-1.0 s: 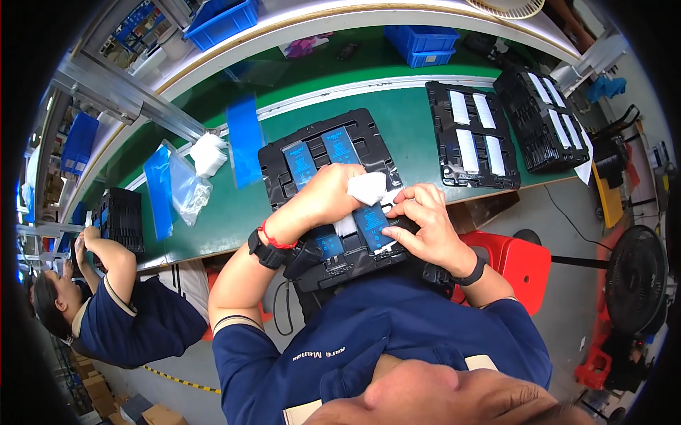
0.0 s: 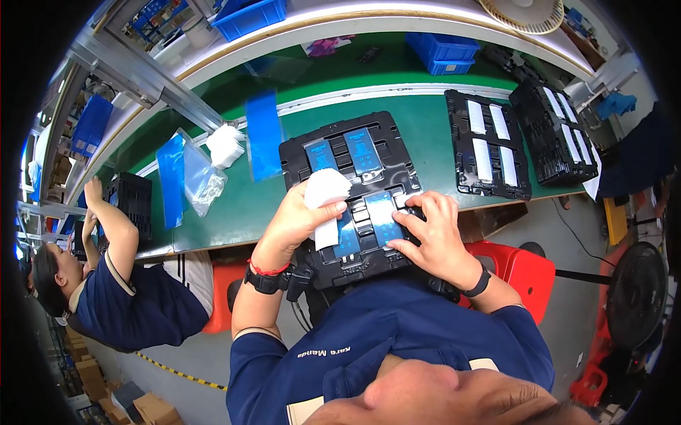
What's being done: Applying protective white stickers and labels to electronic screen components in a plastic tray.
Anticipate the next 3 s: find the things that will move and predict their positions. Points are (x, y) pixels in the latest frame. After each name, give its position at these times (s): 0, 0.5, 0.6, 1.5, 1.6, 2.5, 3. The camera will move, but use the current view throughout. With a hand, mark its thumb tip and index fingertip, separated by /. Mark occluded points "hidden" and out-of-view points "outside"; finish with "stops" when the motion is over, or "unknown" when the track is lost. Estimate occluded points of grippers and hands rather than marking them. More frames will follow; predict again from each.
stack of white protective sheets: (327, 193) (342, 191) (343, 191) (315, 216) (328, 225) (310, 218) (273, 177)
single white protective sheet: hidden hidden hidden (386, 201) (386, 226) (368, 248) (343, 247)
blue screen component: (345, 234) (345, 234) (345, 234) (345, 234) (345, 234) (327, 248) (311, 214)
left hand: (346, 207)/(344, 187) (367, 209)/(362, 183) (368, 213)/(363, 185) (314, 219)/(327, 204) (317, 224)/(339, 208) (314, 217)/(323, 213) (291, 196)/(292, 172)
right hand: (396, 248)/(400, 217) (368, 211)/(374, 189) (361, 206)/(370, 196) (407, 178)/(401, 176) (402, 197)/(396, 195) (376, 225)/(373, 222) (347, 220)/(350, 213)

